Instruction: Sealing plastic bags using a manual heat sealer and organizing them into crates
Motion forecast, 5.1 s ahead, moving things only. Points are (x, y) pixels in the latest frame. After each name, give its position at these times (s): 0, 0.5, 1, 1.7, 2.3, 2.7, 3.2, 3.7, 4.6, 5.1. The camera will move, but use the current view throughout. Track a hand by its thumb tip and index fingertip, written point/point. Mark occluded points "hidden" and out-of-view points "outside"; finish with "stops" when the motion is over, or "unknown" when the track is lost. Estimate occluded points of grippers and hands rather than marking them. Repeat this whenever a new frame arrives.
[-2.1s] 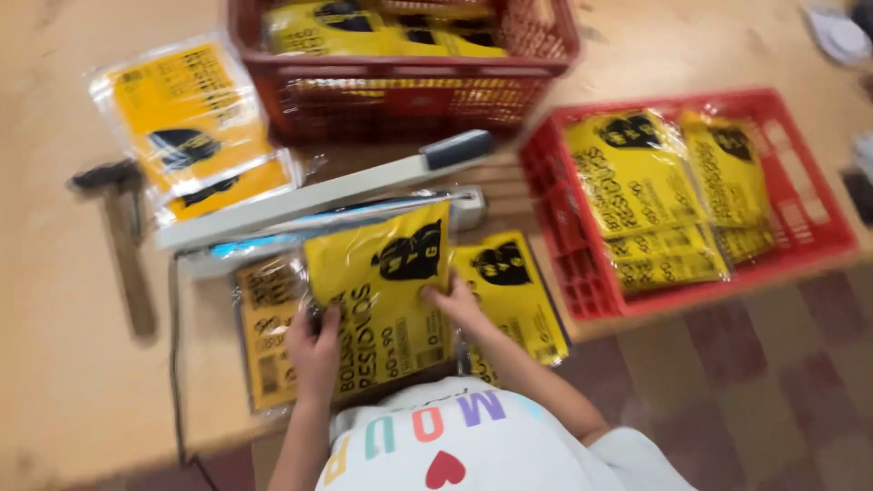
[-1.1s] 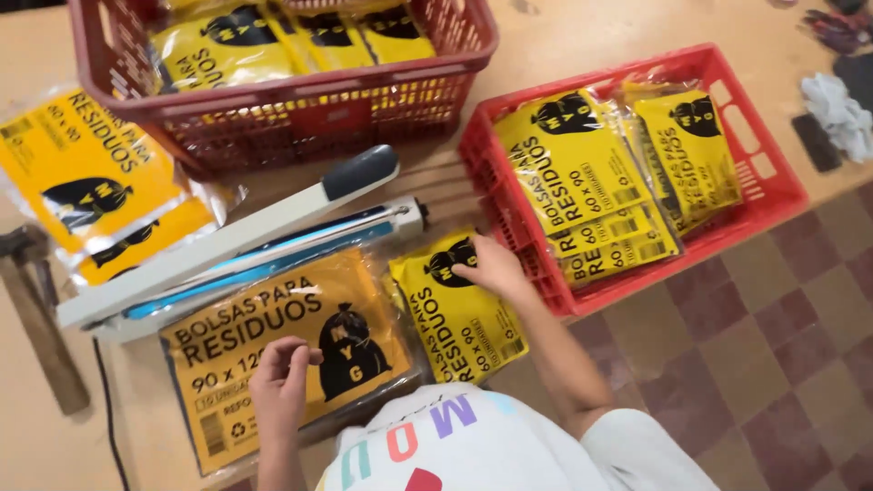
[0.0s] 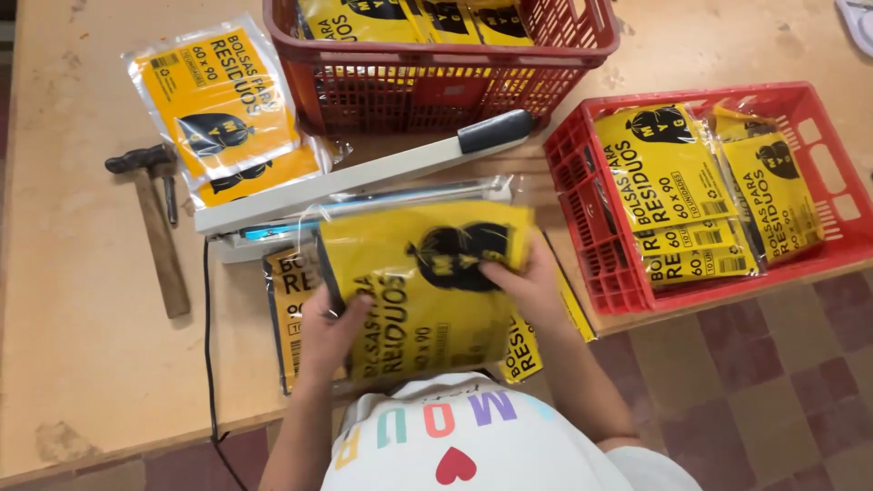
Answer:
yellow 60x90 garbage bag pack: (423, 289) (389, 297) (385, 291) (380, 295) (373, 293) (367, 291) (388, 282) (578, 194) (668, 180) (668, 180)
yellow 60x90 garbage bag pack: (535, 327) (535, 327) (535, 327) (535, 327) (535, 327) (535, 327) (535, 327) (535, 327) (529, 289) (526, 266)
white heat sealer with grey-handled lever: (362, 180) (362, 180) (360, 180) (361, 207) (389, 194) (372, 192) (367, 177) stops
left hand: (372, 304)/(364, 291) (315, 247)/(319, 254) (302, 242)/(305, 243) (318, 256)/(315, 272) unknown
right hand: (475, 269)/(493, 224) (438, 212)/(438, 215) (388, 172)/(402, 175) (376, 178)/(403, 169) (382, 175)/(405, 176) (380, 175)/(398, 170) (442, 250)/(450, 224) (683, 205)/(686, 192) (526, 255)/(539, 251) (561, 307)/(571, 276)

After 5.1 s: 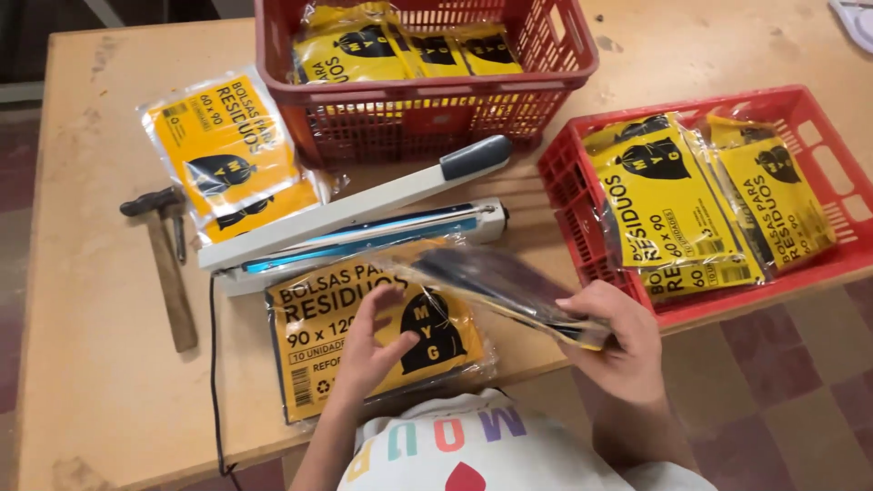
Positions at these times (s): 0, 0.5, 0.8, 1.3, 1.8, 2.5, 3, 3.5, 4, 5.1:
yellow 60x90 garbage bag pack: (498, 293) (380, 329) (381, 318) (383, 320) (386, 326) (383, 324) (384, 321) (396, 313) (569, 231) (771, 169)
white heat sealer with grey-handled lever: (355, 211) (355, 211) (355, 211) (353, 212) (355, 235) (354, 234) (355, 230) (358, 213) stops
left hand: (418, 335)/(396, 292) (326, 285)/(312, 292) (305, 273)/(306, 273) (300, 273)/(306, 278) (301, 279)/(308, 283) (336, 299)/(334, 303) (345, 313)/(337, 319) (365, 333)/(356, 347) (454, 310)/(454, 296) (511, 302)/(510, 288)
right hand: (548, 331)/(554, 299) (415, 256)/(423, 253) (428, 235)/(428, 241) (369, 194)/(386, 197) (368, 208)/(394, 213) (363, 213)/(395, 213) (374, 192)/(396, 202) (445, 291)/(459, 268) (635, 239)/(633, 220) (819, 160)/(835, 138)

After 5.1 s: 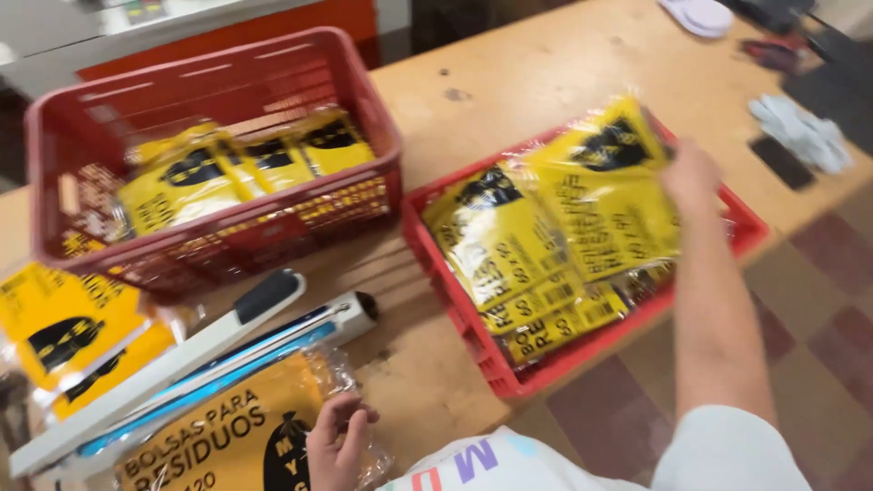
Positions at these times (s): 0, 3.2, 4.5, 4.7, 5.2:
yellow 60x90 garbage bag pack: (607, 191) hidden (630, 216) stops
yellow 60x90 garbage bag pack: hidden (194, 148) (419, 394) (418, 403) (366, 398)
right hand: (644, 174)/(653, 149) (214, 144)/(210, 125) (440, 364)/(449, 333) (437, 348)/(451, 333) (398, 393)/(399, 383)

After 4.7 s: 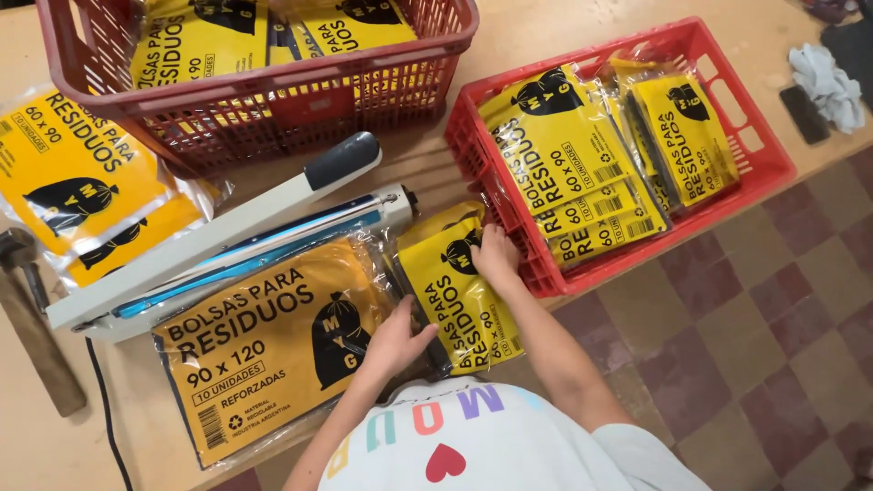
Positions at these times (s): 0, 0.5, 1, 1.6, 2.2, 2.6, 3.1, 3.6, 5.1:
yellow 60x90 garbage bag pack: (460, 293) (447, 270) (361, 323) (359, 327) (335, 349) (329, 334) (318, 327) (319, 327) (311, 334)
white heat sealer with grey-handled lever: (221, 239) (221, 239) (221, 239) (221, 239) (221, 239) (221, 239) (221, 239) (230, 231) (238, 251)
left hand: (440, 326)/(412, 299) (419, 333)/(386, 293) (277, 334)/(252, 321) (234, 323)/(243, 322) (199, 320)/(196, 318) (206, 315)/(209, 317) (192, 300)/(200, 302) (191, 299)/(200, 299) (242, 332)/(241, 331)
right hand: (471, 250)/(485, 237) (469, 273)/(474, 263) (366, 276)/(382, 249) (376, 256)/(376, 246) (355, 286)/(358, 280) (348, 241)/(349, 241) (329, 229)/(330, 227) (221, 203)/(245, 190) (248, 228)/(289, 219)

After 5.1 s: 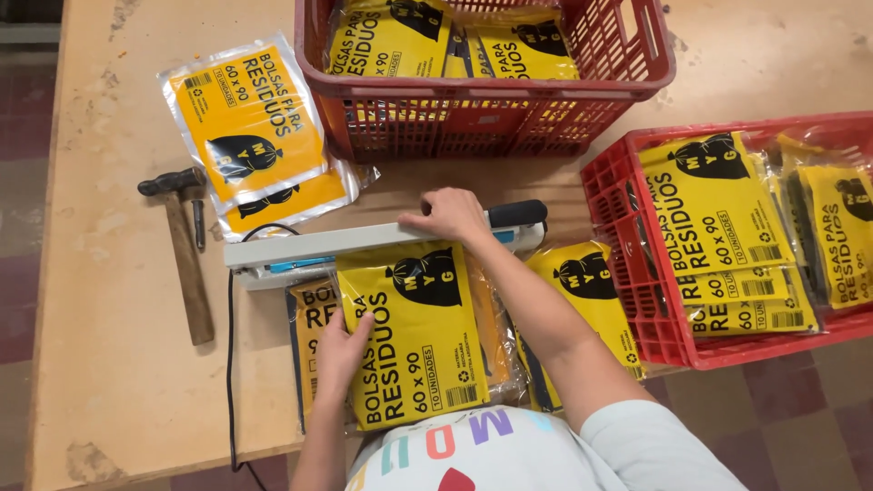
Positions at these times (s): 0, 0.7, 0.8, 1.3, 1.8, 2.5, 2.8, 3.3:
yellow 60x90 garbage bag pack: (411, 331) (407, 324) (406, 321) (512, 295) (822, 217) stops
yellow 60x90 garbage bag pack: (580, 321) (580, 321) (580, 321) (580, 321) (580, 321) (559, 330) (585, 328) (493, 365)
white heat sealer with grey-handled lever: (385, 239) (401, 240) (401, 228) stops
left hand: (374, 316)/(366, 313) (373, 327)/(359, 318) (374, 329)/(359, 317) (484, 351)/(476, 348) (517, 352)/(517, 343) (517, 357)/(517, 352) (515, 353)/(512, 347) (425, 348)/(419, 334)
right hand: (398, 220)/(429, 220) (424, 232)/(437, 227) (448, 259)/(455, 249) (617, 308)/(610, 290) (859, 249)/(854, 221) (571, 293)/(603, 265) (591, 320)/(597, 298) (564, 366)/(592, 329)

